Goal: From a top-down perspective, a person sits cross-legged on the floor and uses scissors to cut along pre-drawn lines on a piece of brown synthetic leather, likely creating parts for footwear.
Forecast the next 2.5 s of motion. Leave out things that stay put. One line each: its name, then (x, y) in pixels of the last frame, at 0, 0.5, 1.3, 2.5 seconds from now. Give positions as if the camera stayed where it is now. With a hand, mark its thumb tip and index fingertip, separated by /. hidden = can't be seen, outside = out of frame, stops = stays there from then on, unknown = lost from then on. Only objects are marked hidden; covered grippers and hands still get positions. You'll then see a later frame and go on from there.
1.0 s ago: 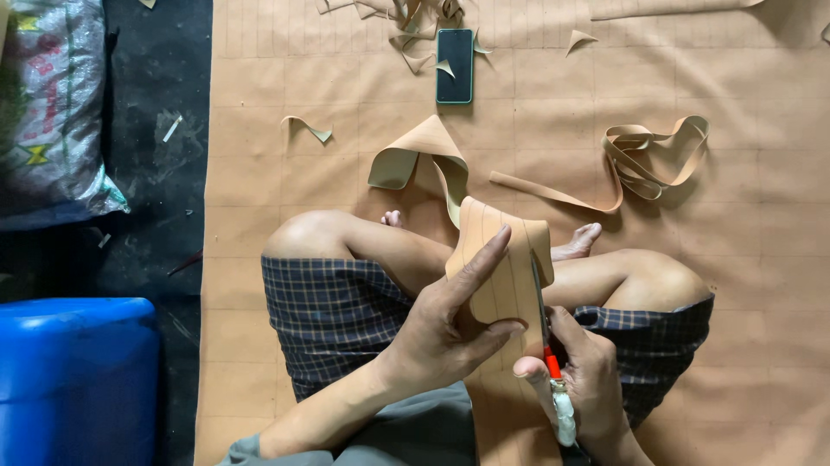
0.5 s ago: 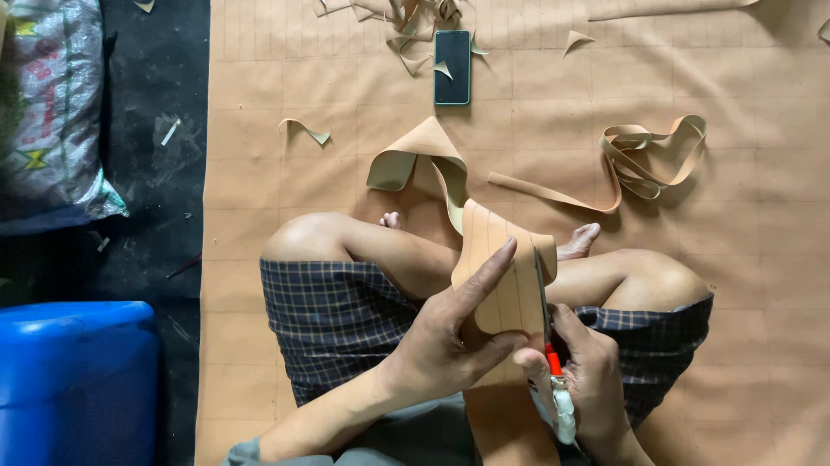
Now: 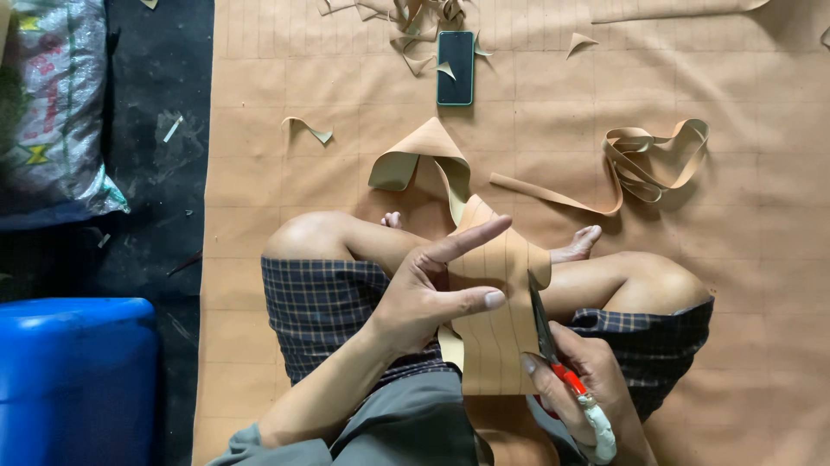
red-handled scissors: (563, 371) (547, 363) (551, 365) (553, 374)
left hand: (504, 297)/(507, 222) (511, 310)/(497, 228) (518, 327)/(499, 229) (503, 302)/(498, 226)
right hand: (527, 359)/(518, 356) (516, 369)/(519, 316) (524, 370)/(521, 325) (514, 363)/(518, 333)

